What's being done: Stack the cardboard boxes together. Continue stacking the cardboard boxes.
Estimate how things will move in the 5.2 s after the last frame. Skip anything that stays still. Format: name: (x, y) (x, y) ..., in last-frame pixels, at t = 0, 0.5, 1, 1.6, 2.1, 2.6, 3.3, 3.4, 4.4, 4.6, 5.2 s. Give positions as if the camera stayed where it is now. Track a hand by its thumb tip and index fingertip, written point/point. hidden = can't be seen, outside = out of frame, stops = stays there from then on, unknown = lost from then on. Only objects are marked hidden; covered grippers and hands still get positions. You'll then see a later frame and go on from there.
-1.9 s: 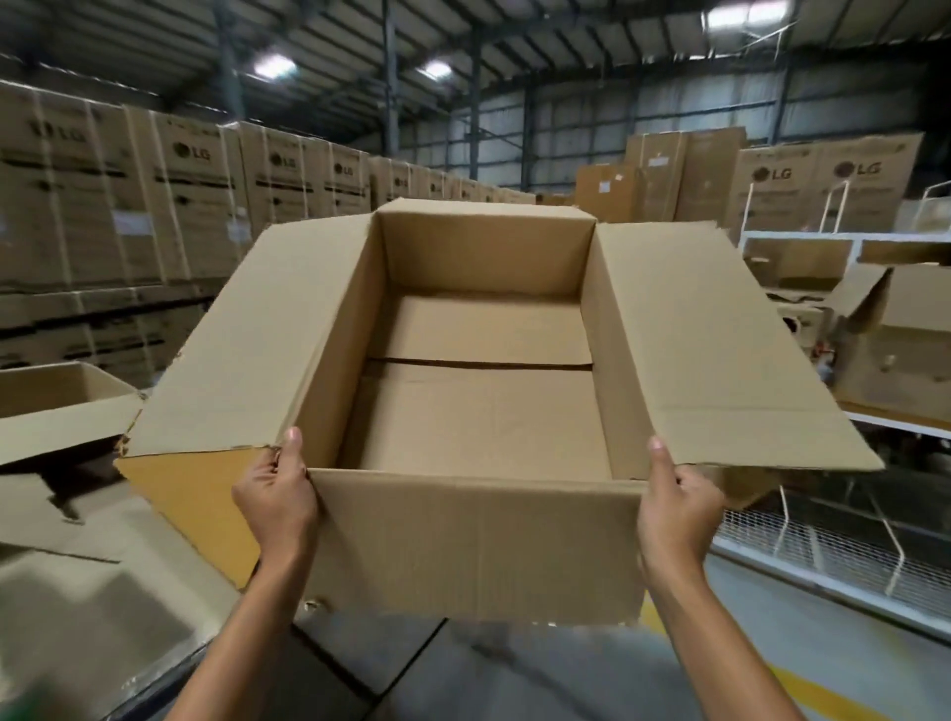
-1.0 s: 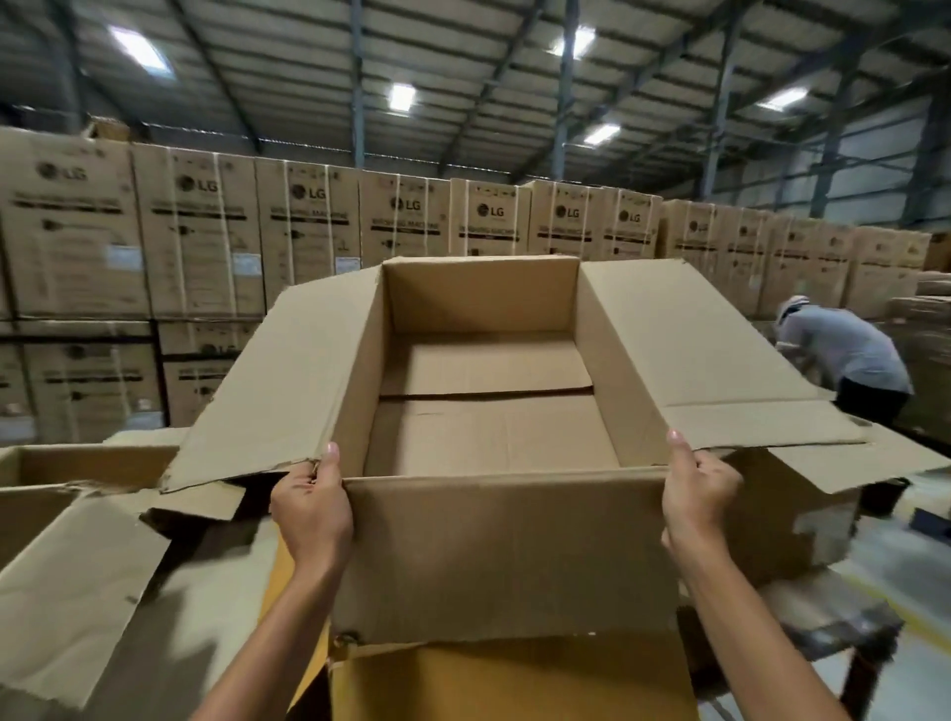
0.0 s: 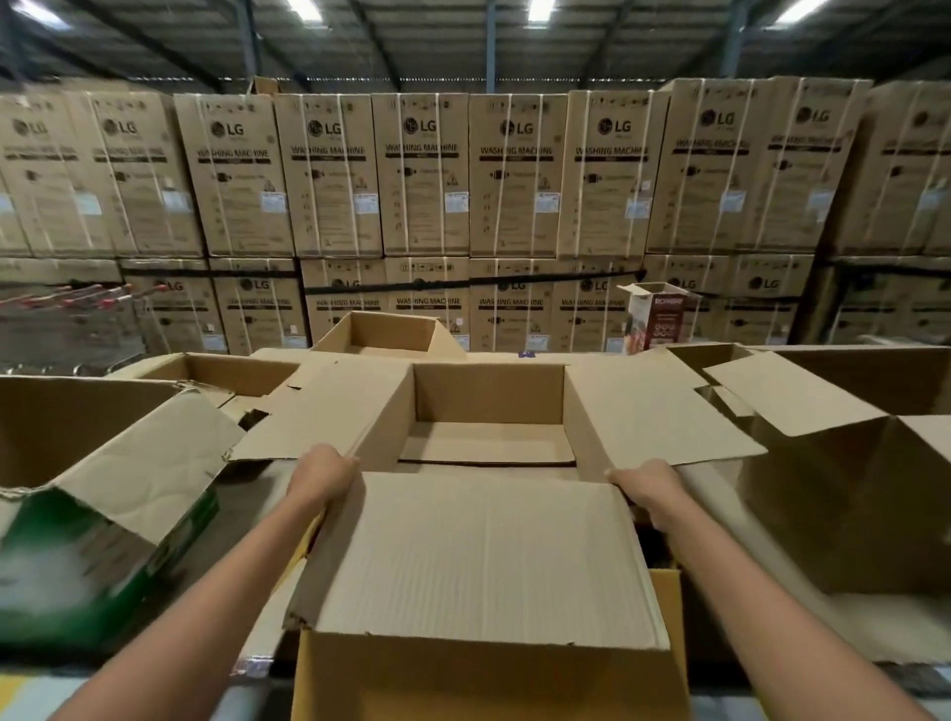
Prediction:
wide brown cardboard box: (487, 461) (489, 470) (501, 460) (502, 460) (507, 465) (477, 466) (435, 493) (435, 493) hidden hidden hidden
large yellow cardboard box: (490, 676) (490, 676) (490, 676) (490, 676) (492, 648) (488, 646) (439, 694) (439, 694) (439, 694) (439, 694) hidden
left hand: (354, 459)/(343, 479) (436, 501)/(429, 505) (418, 543)/(402, 548) (473, 525)/(459, 527) (510, 546)/(492, 558) (417, 537)/(381, 575) (340, 590)/(346, 534) (326, 608)/(327, 540) unknown
right hand: (605, 477)/(618, 487) (554, 517)/(577, 548) (564, 547)/(572, 559) (548, 553)/(551, 552) (527, 594)/(521, 581) (502, 543)/(537, 569) (430, 635)/(459, 564) (411, 668)/(440, 579) outside outside outside

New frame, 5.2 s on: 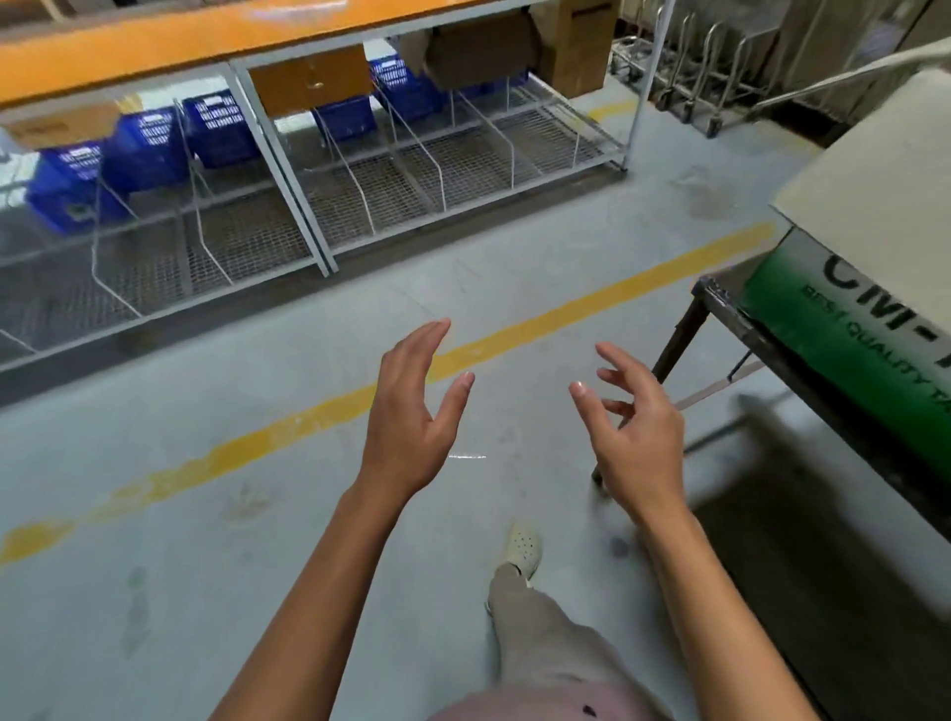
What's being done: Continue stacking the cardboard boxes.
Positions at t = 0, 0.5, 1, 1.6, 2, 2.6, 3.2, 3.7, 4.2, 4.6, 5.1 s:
left hand: (465, 370)/(448, 324) (515, 130)/(502, 104) (601, 55)/(602, 37) outside outside outside outside outside outside outside outside
right hand: (580, 381)/(596, 342) (589, 144)/(604, 119) (649, 66)/(678, 54) (769, 13)/(802, 1) outside outside outside outside outside outside outside

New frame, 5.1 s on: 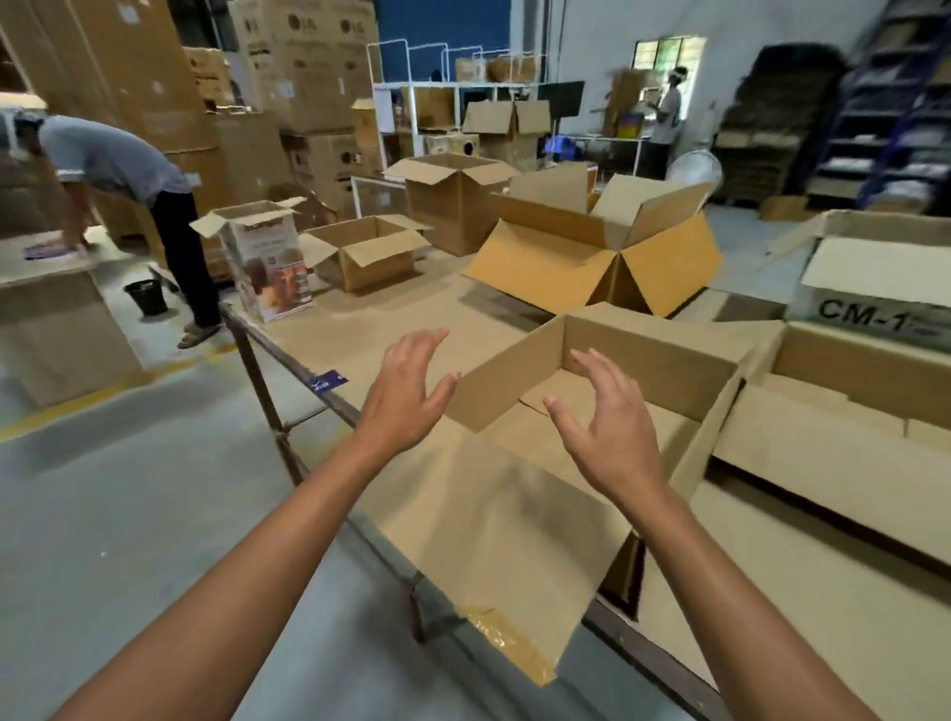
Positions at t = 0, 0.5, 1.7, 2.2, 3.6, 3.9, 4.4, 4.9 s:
brown cardboard box with taped flap: (572, 439) (565, 431) (533, 467) (471, 536) outside hidden hidden hidden
left hand: (453, 369)/(442, 330) (458, 378)/(443, 355) (365, 475)/(370, 461) (308, 488)/(308, 450) outside/(541, 677) outside unknown
right hand: (549, 392)/(573, 348) (614, 458)/(693, 430) (599, 643)/(642, 635) outside unknown

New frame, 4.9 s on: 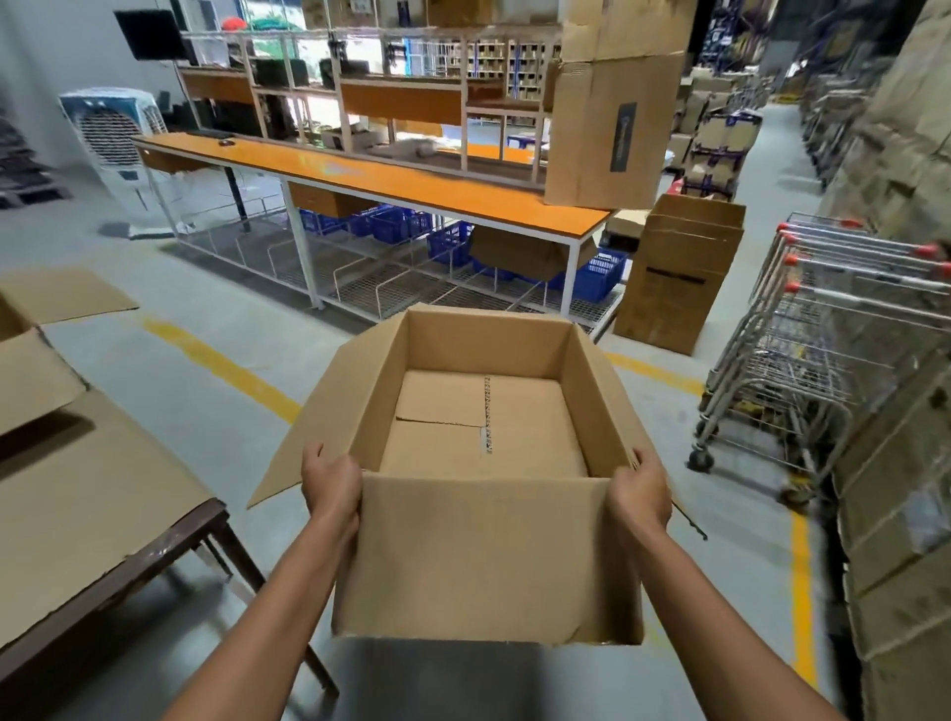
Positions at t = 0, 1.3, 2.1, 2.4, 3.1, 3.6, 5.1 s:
brown cardboard box with taped flap: (484, 458) (315, 252) (192, 217) (165, 205) (44, 207) outside outside
left hand: (347, 466)/(319, 439) (238, 285)/(221, 285) (129, 247)/(113, 249) (104, 238)/(85, 241) outside outside outside
right hand: (631, 472)/(636, 448) (373, 230)/(377, 228) (244, 203)/(245, 206) (211, 192)/(212, 194) (82, 191)/(85, 194) outside outside

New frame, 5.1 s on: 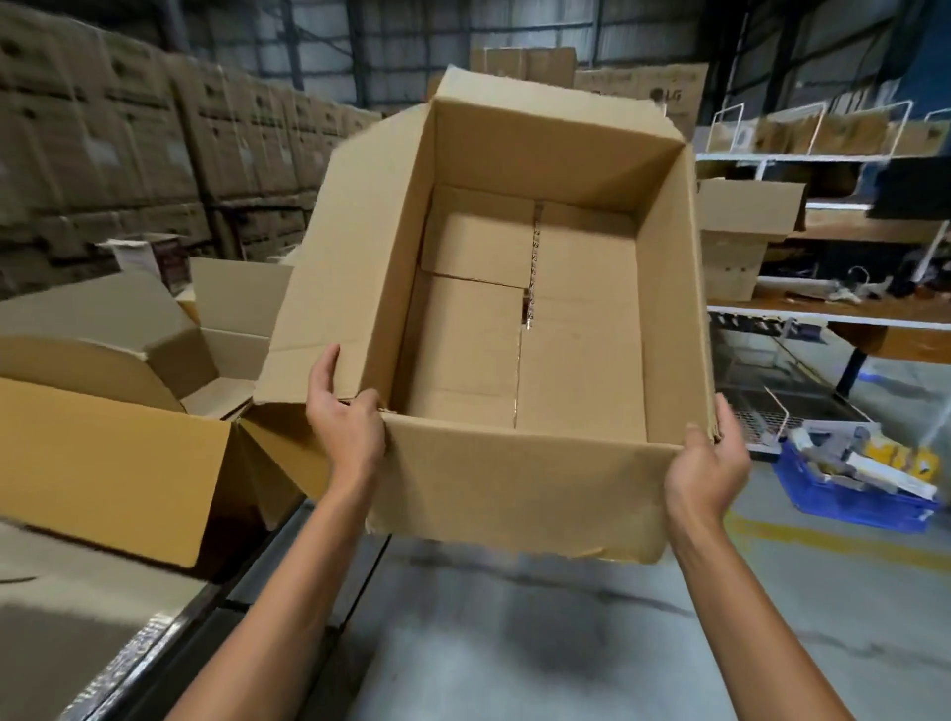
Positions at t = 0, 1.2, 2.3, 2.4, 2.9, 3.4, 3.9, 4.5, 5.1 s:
wide brown cardboard box: (186, 342) (186, 342) (186, 342) (186, 342) (186, 342) (186, 342) (186, 342) (339, 337) (337, 329)
brown cardboard box with taped flap: (528, 327) (237, 237) (235, 344) (242, 342) (271, 325) (266, 321) (258, 324) (267, 320) (271, 316)
large yellow cardboard box: (149, 468) (149, 468) (149, 468) (149, 468) (149, 468) (149, 468) (149, 468) (339, 399) (339, 392)
left hand: (371, 396)/(335, 346) (111, 250)/(49, 227) (193, 391)/(174, 395) (204, 389)/(197, 404) (294, 357)/(279, 373) (281, 341)/(267, 354) (320, 347)/(304, 367) (277, 378)/(253, 401) (278, 371)/(255, 394)
right hand: (692, 432)/(717, 397) (336, 200)/(328, 188) (317, 322)/(314, 332) (318, 320)/(317, 326) (324, 334)/(317, 347) (312, 298)/(306, 302) (329, 300)/(316, 288) (315, 346)/(308, 365) (313, 345)/(308, 357)

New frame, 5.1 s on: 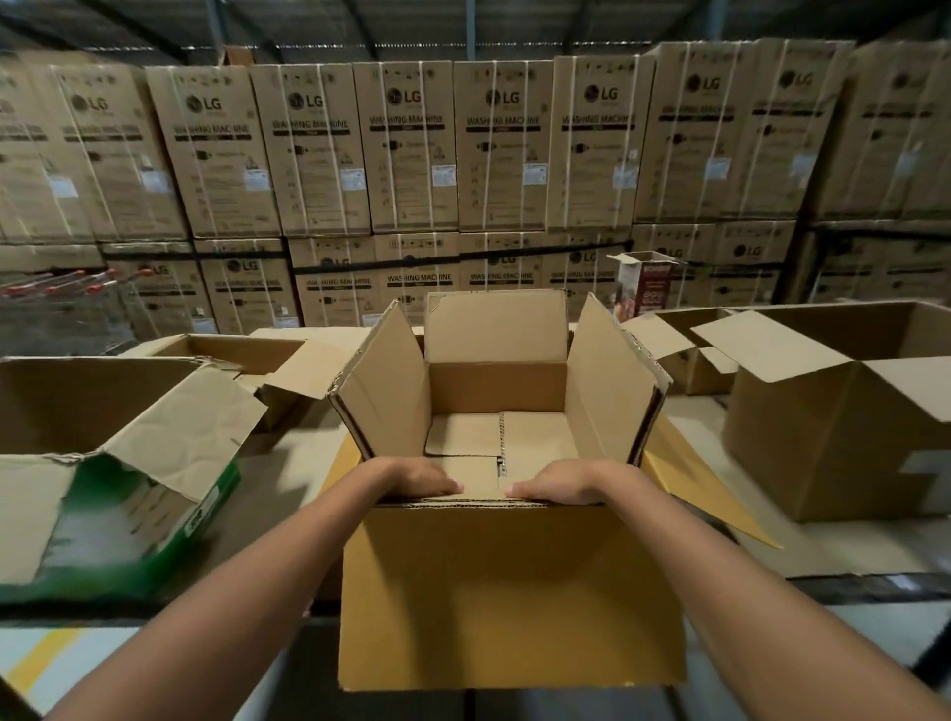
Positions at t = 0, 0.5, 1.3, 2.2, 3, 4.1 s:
wide brown cardboard box: (493, 501) (466, 507) (517, 532) hidden hidden hidden
brown cardboard box with taped flap: (498, 416) (467, 428) (511, 480) hidden hidden hidden
large yellow cardboard box: (508, 572) (499, 573) (511, 466) (511, 466) hidden hidden
left hand: (463, 484)/(447, 486) (445, 484)/(432, 492) outside/(287, 715) outside outside outside
right hand: (499, 488)/(533, 490) (493, 490)/(533, 497) outside/(450, 681) outside outside outside

